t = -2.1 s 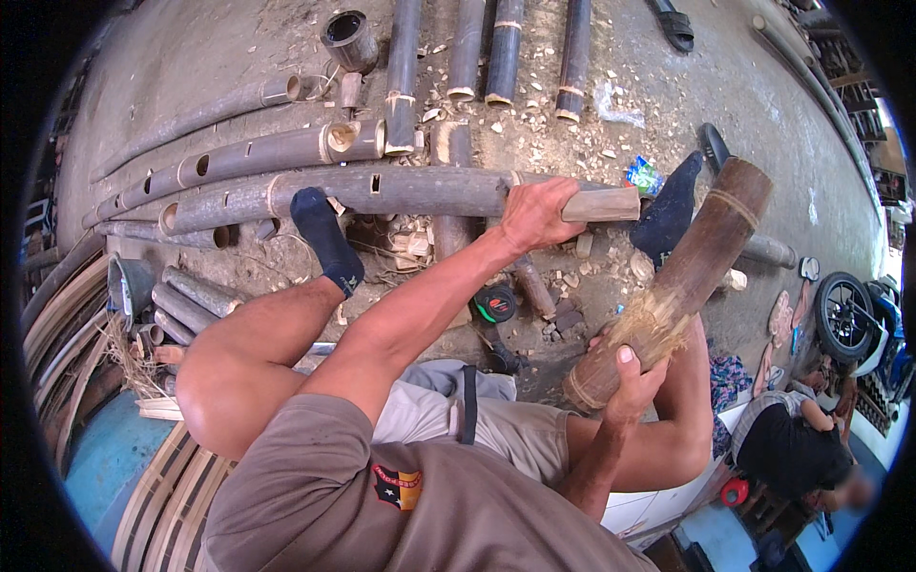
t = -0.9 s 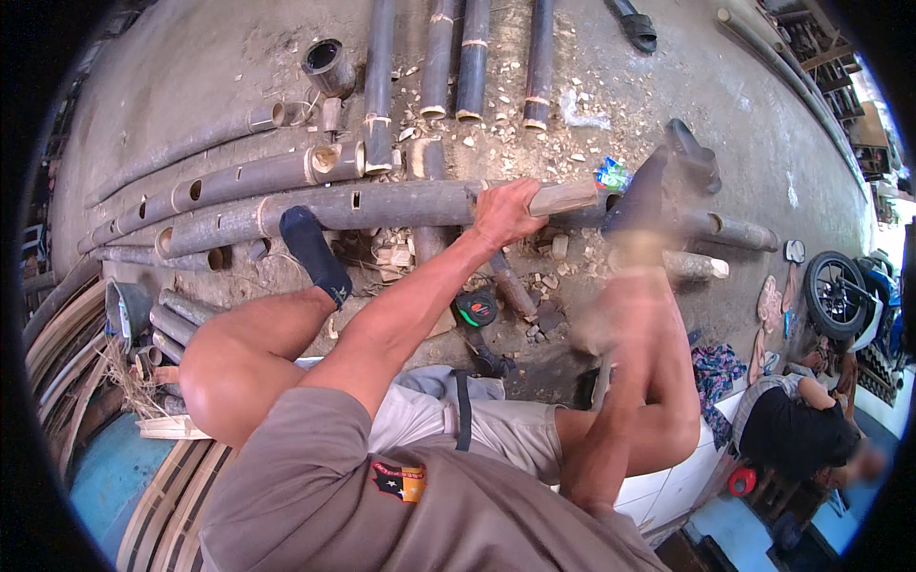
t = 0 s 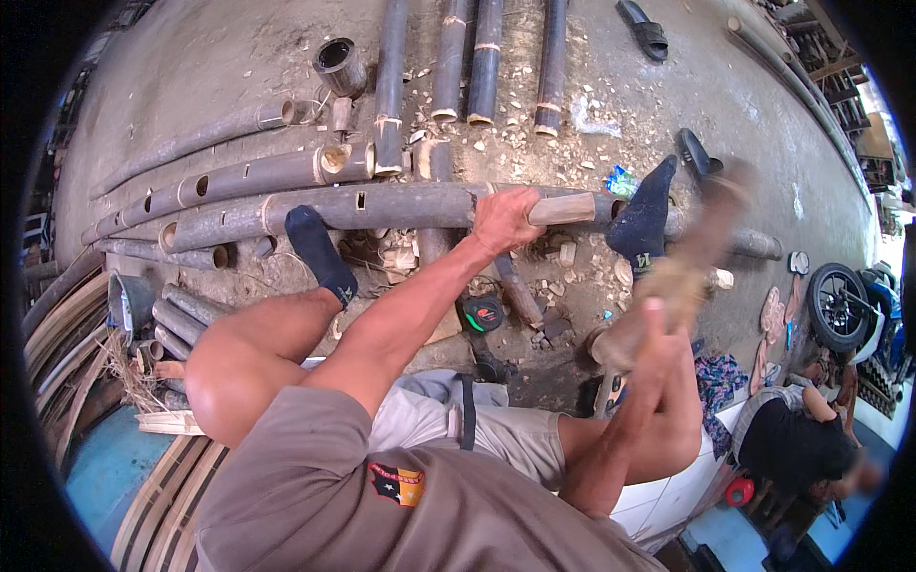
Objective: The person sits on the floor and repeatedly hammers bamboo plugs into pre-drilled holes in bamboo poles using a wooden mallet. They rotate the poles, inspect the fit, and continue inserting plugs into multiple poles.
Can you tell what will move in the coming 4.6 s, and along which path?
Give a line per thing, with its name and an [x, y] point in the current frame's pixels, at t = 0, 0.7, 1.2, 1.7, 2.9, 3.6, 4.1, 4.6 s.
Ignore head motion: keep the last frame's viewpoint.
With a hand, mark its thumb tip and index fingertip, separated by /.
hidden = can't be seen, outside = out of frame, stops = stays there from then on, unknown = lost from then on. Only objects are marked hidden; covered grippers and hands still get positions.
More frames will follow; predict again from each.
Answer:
thick bamboo mallet with frayed middle: [676, 272] [640, 259] [624, 241] [589, 225] [529, 238] [515, 234] [286, 185] [119, 189]
wooden-handled carving blade: [552, 210] [556, 216] [439, 30] [288, 40] [360, 183] [369, 185] [393, 192] [385, 189]
left hand: [540, 227]/[530, 209] [549, 227]/[536, 213] [473, 40]/[437, 44] [302, 24]/[292, 35] [387, 172]/[388, 176] [397, 175]/[395, 180] [409, 171]/[403, 166] [409, 176]/[404, 172]
right hand: [647, 308]/[671, 293] [607, 313]/[637, 287] [584, 304]/[624, 278] [550, 299]/[602, 265] [504, 306]/[550, 256] [492, 304]/[539, 247] [359, 194]/[289, 133] [204, 209]/[132, 145]

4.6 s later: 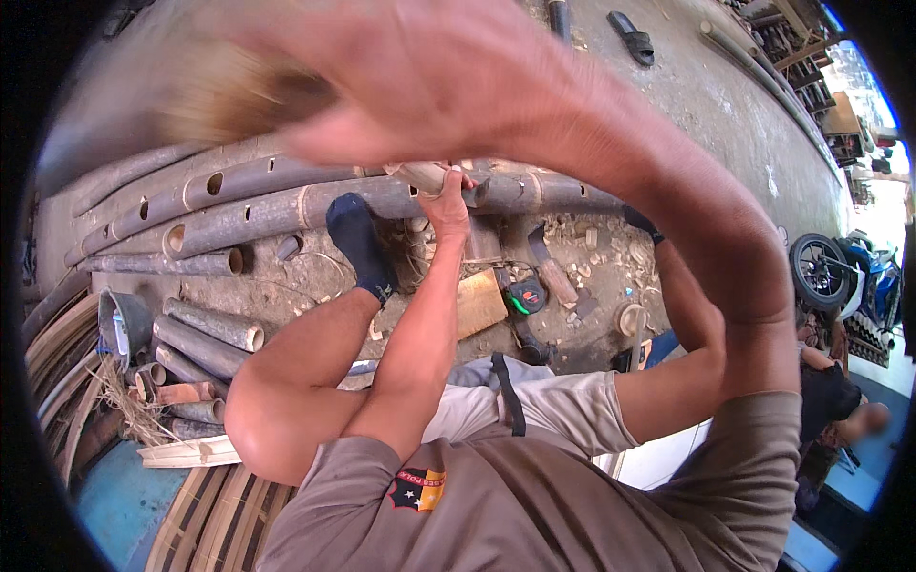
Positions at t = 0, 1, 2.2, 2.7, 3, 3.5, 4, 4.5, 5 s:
thick bamboo mallet with frayed middle: [215, 97] [203, 115] [652, 222] [690, 246] [703, 248] [630, 252] [674, 231] [667, 242] [643, 228]
wooden-handled carving blade: [434, 179] [448, 201] [573, 200] [602, 213] [588, 207] [574, 201] [588, 194] [544, 120] [326, 18]
left hand: [459, 165]/[451, 162] [460, 177]/[456, 173] [596, 210]/[585, 198] [592, 231]/[589, 207] [579, 222]/[576, 202] [563, 206]/[558, 186] [582, 207]/[570, 187] [544, 134]/[527, 120] [346, 9]/[341, 22]
right hand: [334, 145]/[255, 44] [354, 174]/[292, 81] [651, 289]/[673, 242] [671, 297]/[669, 273] [679, 292]/[688, 270] [624, 287]/[633, 267] [644, 287]/[659, 264] [639, 294]/[658, 274] [621, 285]/[636, 266]

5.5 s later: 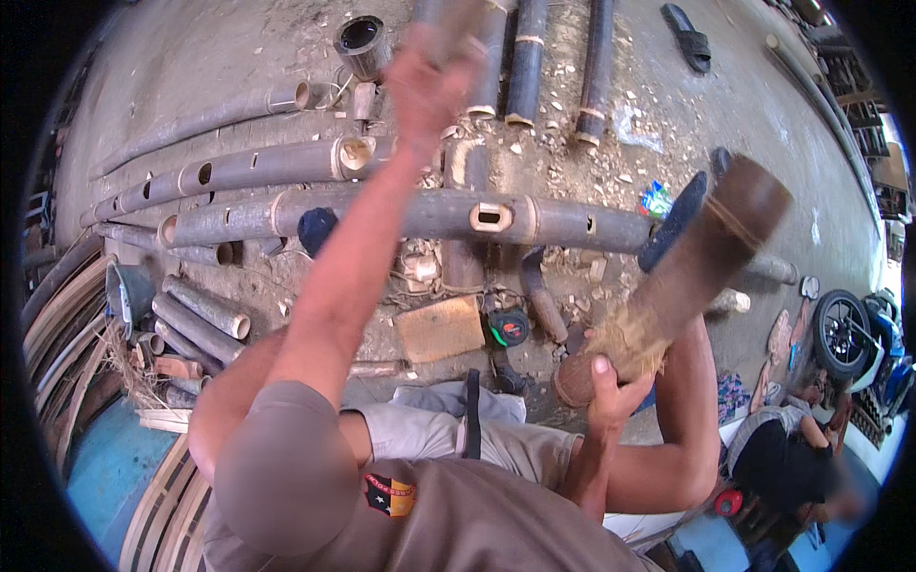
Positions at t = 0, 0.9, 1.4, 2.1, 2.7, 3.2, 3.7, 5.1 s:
thick bamboo mallet with frayed middle: [676, 286] [672, 307] [672, 300] [711, 305] [639, 286] [683, 311] [680, 309] [659, 294]
wooden-handled carving blade: [448, 36] [597, 229] [593, 225] [586, 217] [571, 223] [569, 173] [596, 229] [583, 232]
left hand: [479, 59]/[458, 39] [588, 247]/[578, 224] [583, 244]/[578, 220] [578, 234]/[573, 215] [567, 236]/[560, 217] [575, 208]/[558, 189] [591, 248]/[584, 225] [569, 250]/[565, 231]
right hand: [601, 357]/[634, 328] [617, 367]/[648, 339] [632, 345]/[673, 320] [682, 325]/[690, 308] [638, 316]/[653, 297] [662, 340]/[684, 317] [655, 349]/[679, 324] [649, 324]/[668, 300]

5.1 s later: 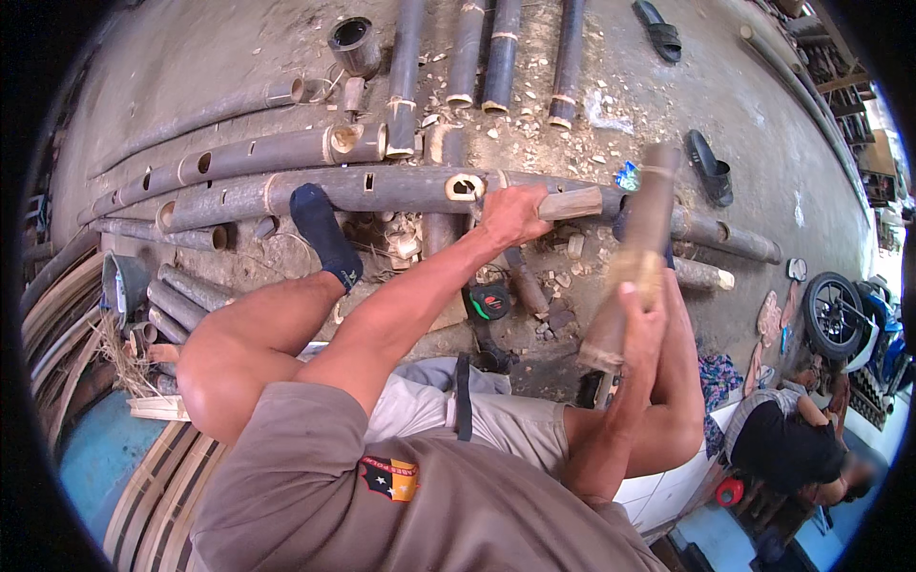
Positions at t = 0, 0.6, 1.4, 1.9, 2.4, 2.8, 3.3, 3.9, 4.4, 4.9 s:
thick bamboo mallet with frayed middle: [634, 257] [588, 238] [325, 101] [365, 157] [616, 123] [627, 265] [599, 242] [497, 124] [374, 139] [362, 149]
wooden-handled carving blade: [558, 206] [399, 126] [386, 166] [413, 191] [559, 212] [562, 205] [411, 114] [390, 155] [406, 174] [404, 180]
left hand: [546, 223]/[542, 206] [432, 137]/[422, 136] [415, 164]/[419, 172] [416, 172]/[422, 170] [562, 225]/[548, 196] [553, 227]/[545, 203] [448, 129]/[428, 123] [418, 148]/[415, 153] [415, 151]/[412, 148] [411, 163]/[404, 153]
right hand: [626, 285]/[645, 266] [572, 273]/[610, 238] [370, 171]/[294, 95] [367, 198]/[321, 142] [558, 204]/[619, 109] [612, 305]/[630, 289] [576, 291]/[604, 258] [461, 210]/[505, 87] [396, 176]/[327, 117] [386, 182]/[329, 130]

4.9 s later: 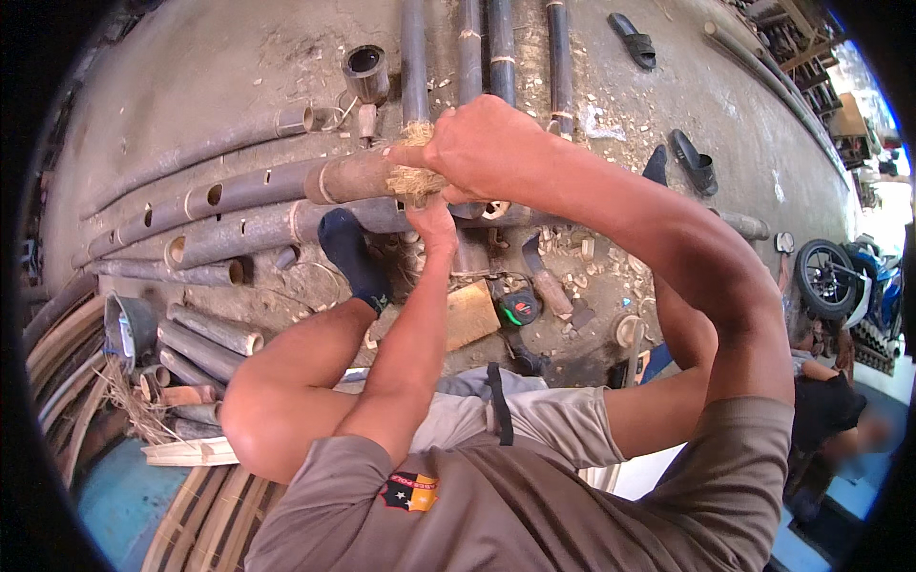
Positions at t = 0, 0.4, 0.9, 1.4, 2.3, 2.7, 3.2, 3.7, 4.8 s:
thick bamboo mallet with frayed middle: [389, 172] [534, 119] [475, 286] [503, 343] [488, 350] stops
wooden-handled carving blade: [426, 200] [397, 169] [387, 120] [580, 339] [588, 312] [568, 261] [562, 263] [573, 280] [522, 271]
left hand: [433, 183]/[423, 175] [421, 151]/[417, 151] [435, 122]/[409, 112] [559, 342]/[596, 309] [492, 376]/[477, 336] [507, 229]/[485, 191] [468, 233]/[457, 183] [469, 237]/[457, 188] [467, 246]/[455, 198]
right hand: [438, 197]/[377, 149] [556, 225]/[580, 133] [517, 345]/[532, 285] [576, 290]/[535, 291] [602, 292]/[589, 275] [564, 280]/[584, 253] [568, 285]/[580, 259] [544, 298]/[558, 285] [515, 249]/[514, 246]

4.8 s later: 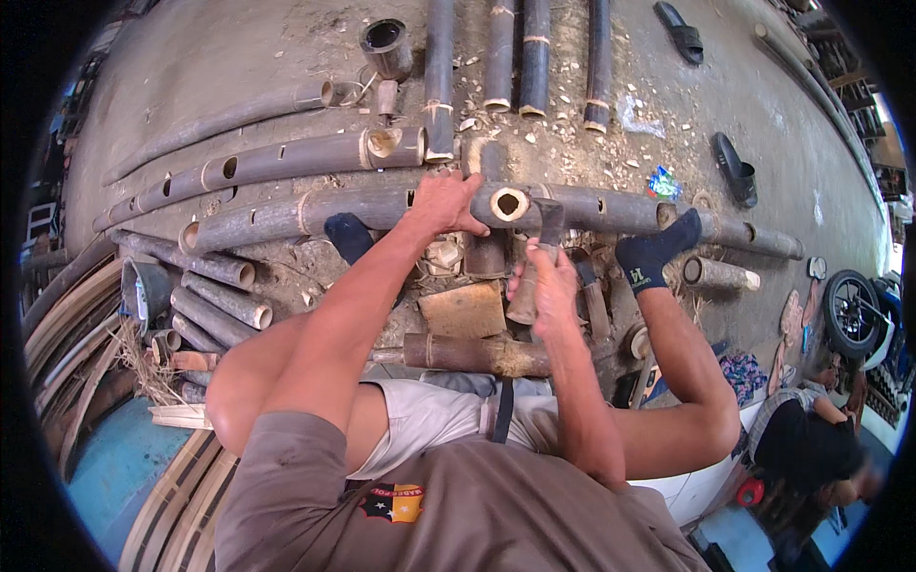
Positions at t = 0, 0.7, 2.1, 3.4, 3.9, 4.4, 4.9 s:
wooden-handled carving blade: [535, 272] [547, 258] [505, 257] [473, 221] [509, 267] [550, 234] [507, 255]
left hand: [483, 237]/[475, 184] [524, 227]/[491, 190] [499, 230]/[485, 187] [488, 203]/[489, 187] [504, 214]/[497, 182] [522, 212]/[494, 186] [486, 232]/[470, 185]
right hand: [529, 248]/[530, 244] [531, 245]/[535, 251] [493, 258]/[497, 255] [494, 186]/[490, 198] [504, 241]/[506, 242] [540, 244]/[540, 244] [488, 244]/[492, 249]

